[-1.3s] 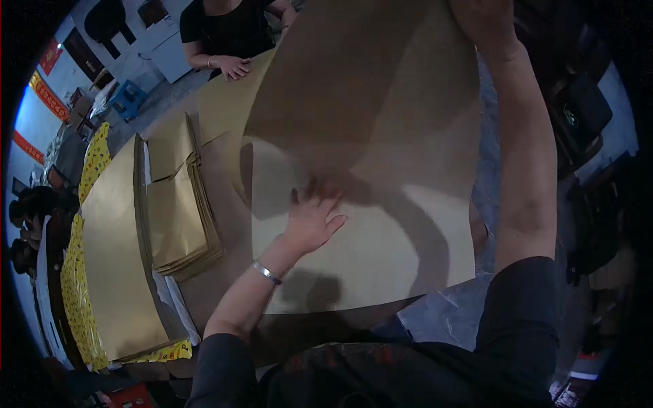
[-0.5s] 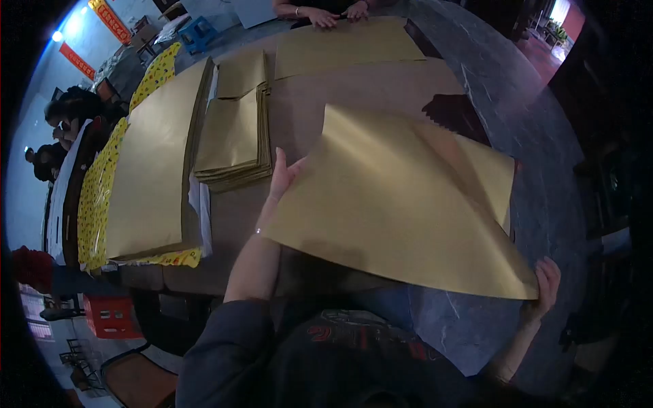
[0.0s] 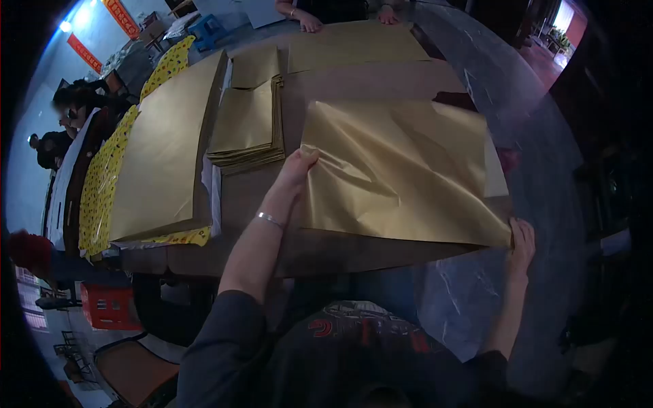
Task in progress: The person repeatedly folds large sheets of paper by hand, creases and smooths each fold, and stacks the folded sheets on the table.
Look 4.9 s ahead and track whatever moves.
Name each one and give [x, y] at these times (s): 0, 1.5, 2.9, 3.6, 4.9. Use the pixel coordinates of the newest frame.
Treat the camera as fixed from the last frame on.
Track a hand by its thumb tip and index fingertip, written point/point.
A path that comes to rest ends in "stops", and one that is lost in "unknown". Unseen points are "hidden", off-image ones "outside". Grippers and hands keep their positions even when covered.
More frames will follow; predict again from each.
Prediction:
large gold paper sheet: [398, 171] [422, 156] [393, 133] [421, 121] [462, 51]
left hand: [319, 153]/[322, 150] [318, 139]/[324, 142] [318, 128]/[317, 127] [304, 77]/[312, 84] outside
right hand: [516, 237]/[512, 218] [504, 148]/[505, 155] [471, 80]/[477, 96] [517, 59]/[512, 70] unknown

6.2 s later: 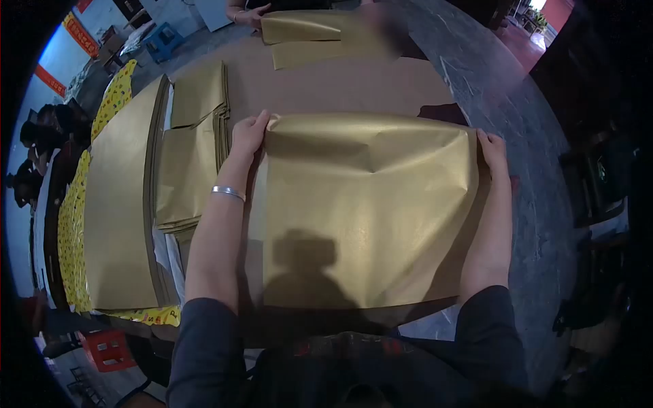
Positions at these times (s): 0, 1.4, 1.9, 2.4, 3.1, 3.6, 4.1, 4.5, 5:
large gold paper sheet: [367, 204] [373, 191] [366, 184] [371, 187] [378, 172] [385, 174] [378, 173] [378, 173] [368, 172]
left hand: [267, 112]/[267, 125] [269, 141]/[264, 147] [271, 152]/[266, 157] [263, 175]/[258, 176] [262, 165]/[249, 168] [259, 173]/[249, 183] [258, 174]/[246, 181] [258, 181]/[245, 182] [264, 185]/[249, 185]
right hand: [479, 126]/[480, 139] [471, 190]/[469, 193] [473, 191]/[472, 196] [470, 205]/[469, 204] [469, 175]/[474, 181] [474, 186]/[476, 186] [476, 183]/[479, 186] stops

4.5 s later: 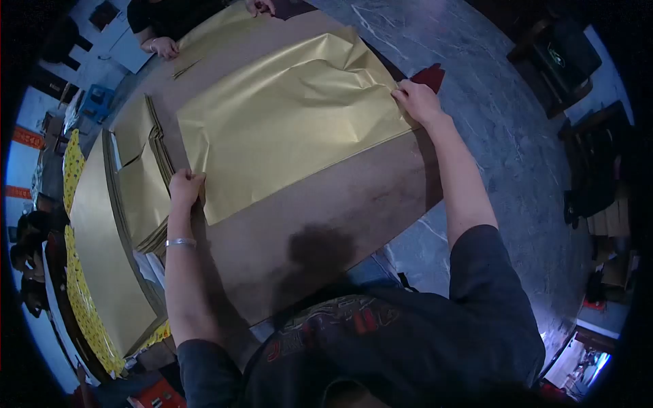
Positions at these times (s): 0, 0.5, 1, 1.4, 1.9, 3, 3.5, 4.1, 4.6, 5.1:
large gold paper sheet: [291, 120] [280, 123] [275, 120] [283, 121] [294, 123] [291, 120] [293, 121] [291, 121] [278, 123] [276, 120]

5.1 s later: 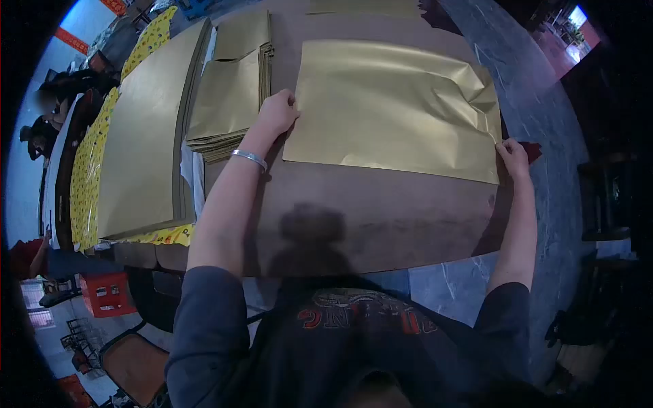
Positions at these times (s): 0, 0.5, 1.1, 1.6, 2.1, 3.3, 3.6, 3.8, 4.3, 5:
large gold paper sheet: [396, 107] [397, 108] [405, 110] [404, 112] [409, 108] [419, 107] [414, 104] [412, 100] [414, 99] [398, 99]
left hand: [297, 113]/[289, 101] [306, 121]/[301, 112] [330, 145]/[333, 142] [352, 144]/[355, 130] [365, 158]/[371, 145] [405, 136]/[408, 113] [405, 137]/[410, 114] [403, 139]/[408, 115] [405, 137]/[408, 112] [408, 134]/[405, 108]
right hand: [498, 146]/[503, 148] [499, 145]/[504, 148] [496, 145]/[504, 141] [451, 150]/[458, 141] [396, 166]/[399, 146] [499, 89]/[504, 77] [485, 70]/[481, 59] [488, 68]/[486, 65] [482, 53]/[484, 49] [446, 71]/[453, 53]

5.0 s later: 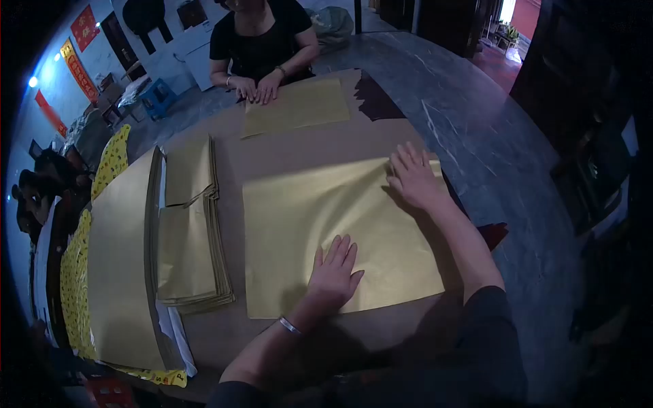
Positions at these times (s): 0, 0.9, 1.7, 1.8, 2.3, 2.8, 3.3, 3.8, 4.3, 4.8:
large gold paper sheet: [345, 235] [340, 233] [345, 237] [347, 239] [352, 239] [352, 238] [348, 237] [348, 238] [336, 241] [338, 256]
left hand: [359, 273]/[352, 246] [400, 233]/[395, 208] [325, 211]/[315, 187] [312, 205]/[298, 182] [301, 203]/[294, 180] [304, 192]/[289, 168] [290, 189]/[278, 170] [330, 191]/[324, 170] [277, 199]/[267, 178] [246, 274]/[247, 262]
right hand: [392, 181]/[396, 155] [388, 255]/[391, 226] [389, 254]/[394, 229] [386, 253]/[393, 226] [299, 211]/[309, 185] [395, 169]/[411, 152] [394, 170]/[404, 153] [337, 179]/[341, 160] [410, 181]/[421, 166] [290, 332]/[288, 302]

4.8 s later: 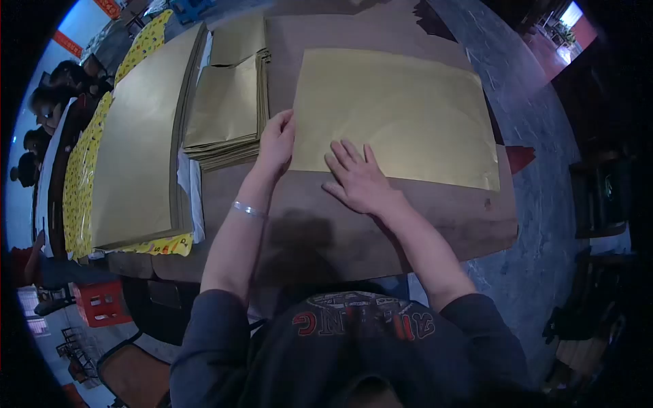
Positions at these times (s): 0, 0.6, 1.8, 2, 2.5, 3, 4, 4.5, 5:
large gold paper sheet: [393, 114] [400, 111] [375, 58] outside [415, 230] [366, 216] [377, 187] stops
left hand: [295, 119]/[295, 111] [333, 146]/[322, 120] [310, 81]/[306, 74] outside [253, 264]/[256, 261] [286, 294]/[289, 292] [323, 205]/[312, 176] [316, 154]/[309, 133] [312, 88]/[310, 82]
right hand: [328, 186]/[331, 154] [355, 122]/[359, 109] outside unknown

